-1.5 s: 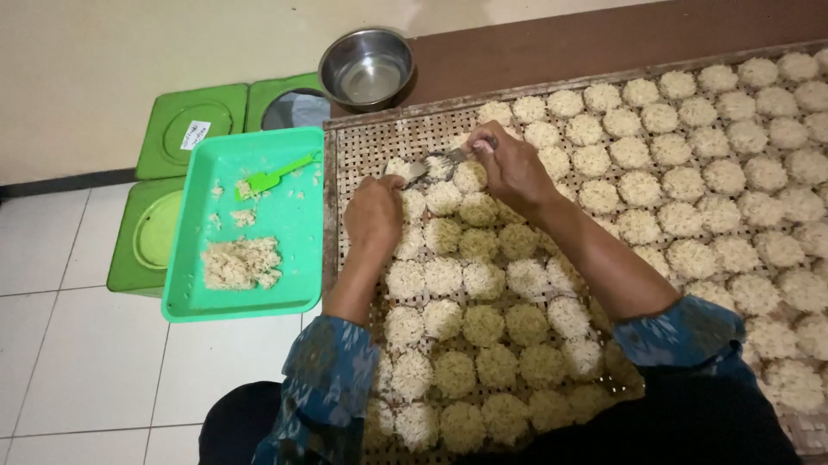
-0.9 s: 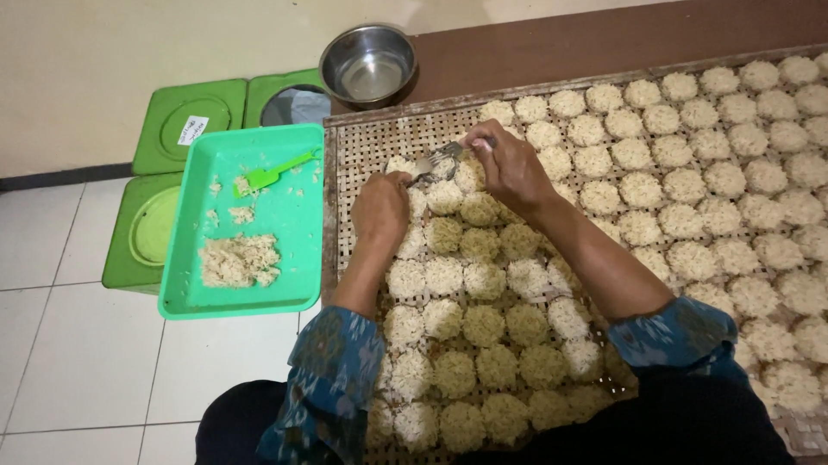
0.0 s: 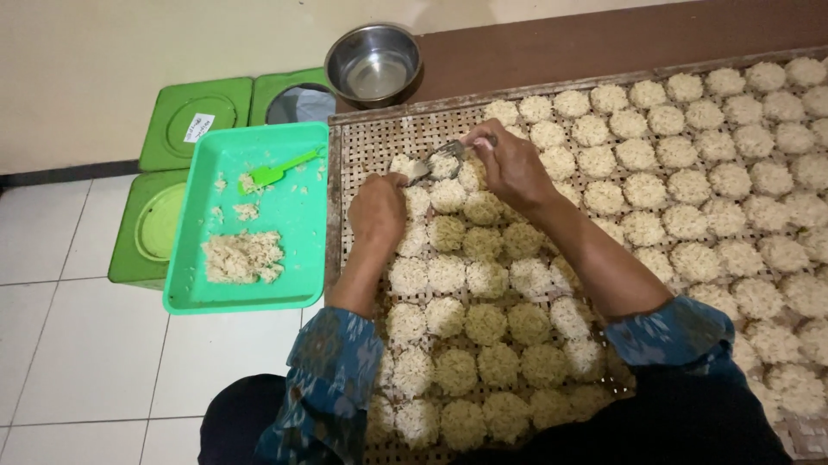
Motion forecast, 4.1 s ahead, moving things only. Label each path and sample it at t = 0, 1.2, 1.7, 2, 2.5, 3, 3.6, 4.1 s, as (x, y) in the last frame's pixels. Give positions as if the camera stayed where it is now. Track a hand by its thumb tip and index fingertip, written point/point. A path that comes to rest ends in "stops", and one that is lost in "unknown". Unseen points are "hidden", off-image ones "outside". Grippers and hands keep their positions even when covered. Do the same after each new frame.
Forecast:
left hand: (395, 193)/(406, 189) (404, 193)/(416, 191) (395, 190)/(407, 186) (400, 189)/(410, 185) (400, 184)/(411, 181) (411, 188)/(421, 183) (398, 187)/(408, 184) (399, 187)/(409, 183)

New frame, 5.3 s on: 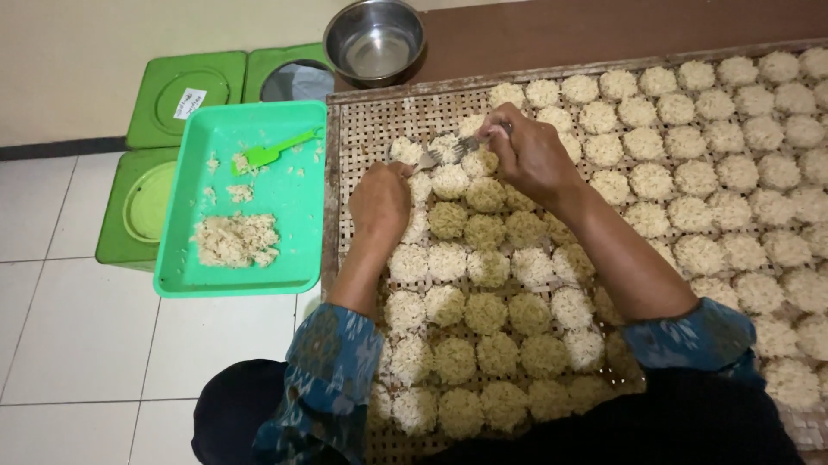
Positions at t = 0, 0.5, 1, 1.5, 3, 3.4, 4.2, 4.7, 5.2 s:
metal fork: (419, 165) (419, 164) (406, 158) (417, 163) (419, 167) (418, 168) (401, 160) (403, 162) (422, 154)
metal fork: (477, 141) (474, 143) (463, 131) (472, 135) (468, 149) (468, 133) (458, 132) (458, 141) (478, 134)
left hand: (402, 181)/(413, 180) (401, 184)/(414, 180) (388, 176)/(398, 169) (401, 180)/(410, 177) (398, 185)/(412, 183) (399, 185)/(412, 182) (384, 180)/(394, 177) (387, 179)/(396, 175) (412, 169)/(423, 163)
right hand: (488, 135)/(482, 133) (484, 136)/(476, 137) (476, 123)/(467, 126) (485, 124)/(476, 125) (484, 139)/(474, 142) (487, 122)/(475, 128) (471, 127)/(461, 126) (472, 128)/(463, 131) (487, 132)/(480, 130)

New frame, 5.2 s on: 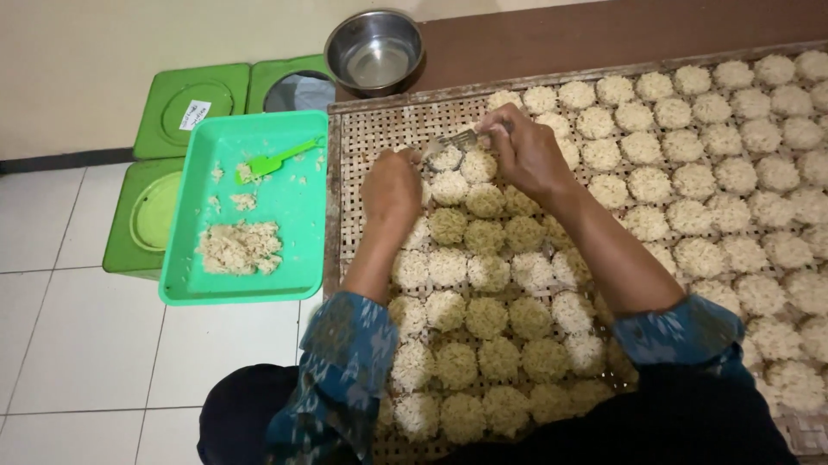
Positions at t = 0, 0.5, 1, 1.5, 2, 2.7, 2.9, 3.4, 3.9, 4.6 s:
metal fork: (422, 155) (435, 157) (422, 162) (423, 163) (423, 166) (382, 168) (384, 170) (373, 175) (368, 177) (375, 192)
metal fork: (476, 134) (478, 136) (473, 136) (471, 137) (481, 137) (463, 146) (455, 147) (435, 130) (442, 195) (444, 170)
left hand: (411, 169)/(423, 164) (421, 177)/(427, 172) (406, 174)/(417, 172) (404, 177)/(414, 174) (402, 185)/(415, 180) (359, 191)/(372, 183) (361, 195)/(373, 186) (351, 198)/(363, 189) (349, 201)/(361, 192) (358, 215)/(371, 207)
right hand: (485, 132)/(478, 131) (496, 134)/(486, 131) (488, 138)/(480, 132) (484, 140)/(475, 136) (494, 132)/(486, 130) (483, 133)/(471, 136) (471, 136)/(459, 138) (462, 122)/(447, 124) (454, 188)/(447, 188) (468, 157)/(458, 158)

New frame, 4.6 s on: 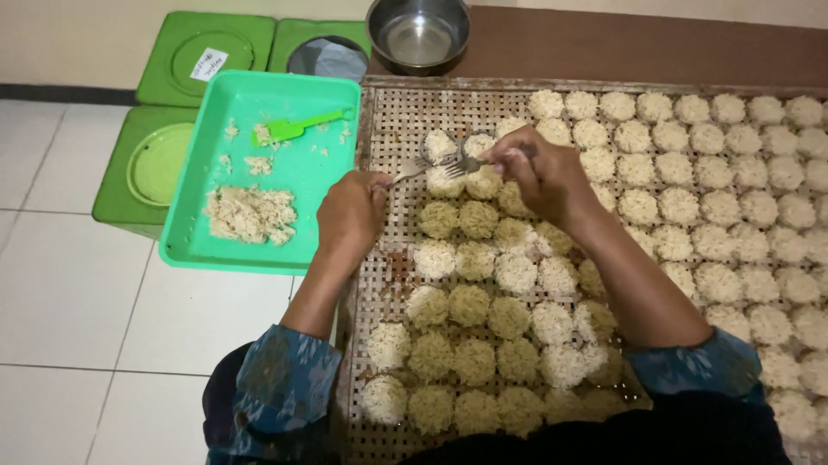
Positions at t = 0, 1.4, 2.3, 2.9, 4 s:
metal fork: (400, 174) (431, 181) (438, 180) (408, 157) (427, 158)
metal fork: (481, 161) (510, 154) (489, 157) (507, 111) (496, 127)
left hand: (380, 196)/(393, 189) (404, 193)/(418, 193) (421, 195)/(428, 191) (385, 182)/(397, 173) (404, 178)/(413, 171)
right hand: (509, 151)/(498, 151) (546, 143)/(535, 142) (510, 153)/(501, 154) (544, 102)/(528, 101) (519, 119)/(508, 117)

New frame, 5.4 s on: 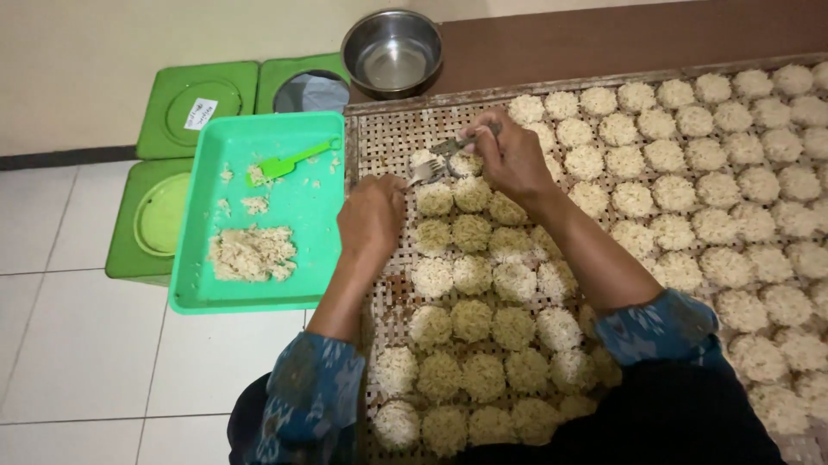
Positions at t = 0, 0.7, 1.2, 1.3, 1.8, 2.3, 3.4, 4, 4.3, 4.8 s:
metal fork: (414, 178) (417, 171) (413, 172) (401, 173) (399, 173) (398, 170) stops
left hand: (397, 196)/(404, 190) (396, 189)/(404, 186) (395, 196)/(405, 192) (381, 191)/(393, 189) (377, 192)/(388, 189) (375, 189)/(386, 183) (381, 188)/(391, 183) stops
right hand: (477, 129)/(467, 132) (473, 143)/(467, 145) (479, 135)/(471, 135) (480, 135)/(472, 139) (475, 143)/(470, 143) stops

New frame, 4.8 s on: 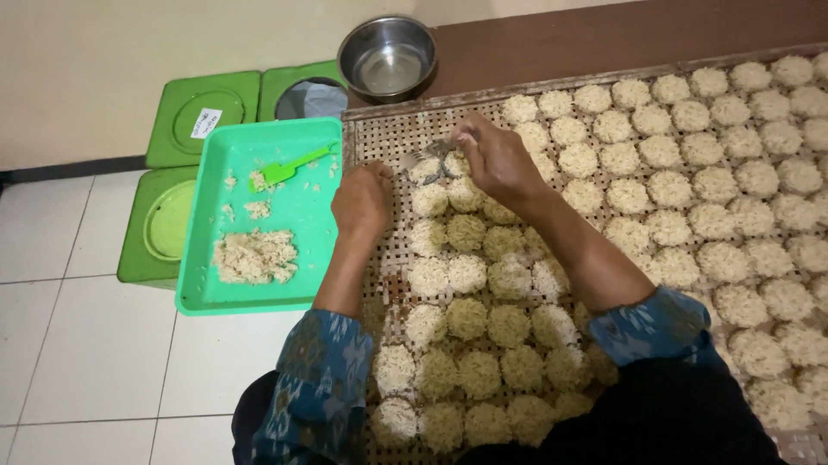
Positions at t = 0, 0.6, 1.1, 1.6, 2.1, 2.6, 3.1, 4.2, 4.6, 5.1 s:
metal fork: (452, 143) (456, 138) (443, 123) (436, 135) (447, 136) (449, 135) (443, 136) (442, 133) (450, 126) (458, 135)
right hand: (461, 141)/(455, 140) (467, 136)/(459, 133) (458, 114)/(448, 112) (451, 129)/(442, 123) (464, 131)/(455, 127) (462, 126)/(455, 121) (454, 129)/(449, 128) (458, 127)/(451, 125) (475, 123)/(466, 123) (477, 131)/(470, 131)

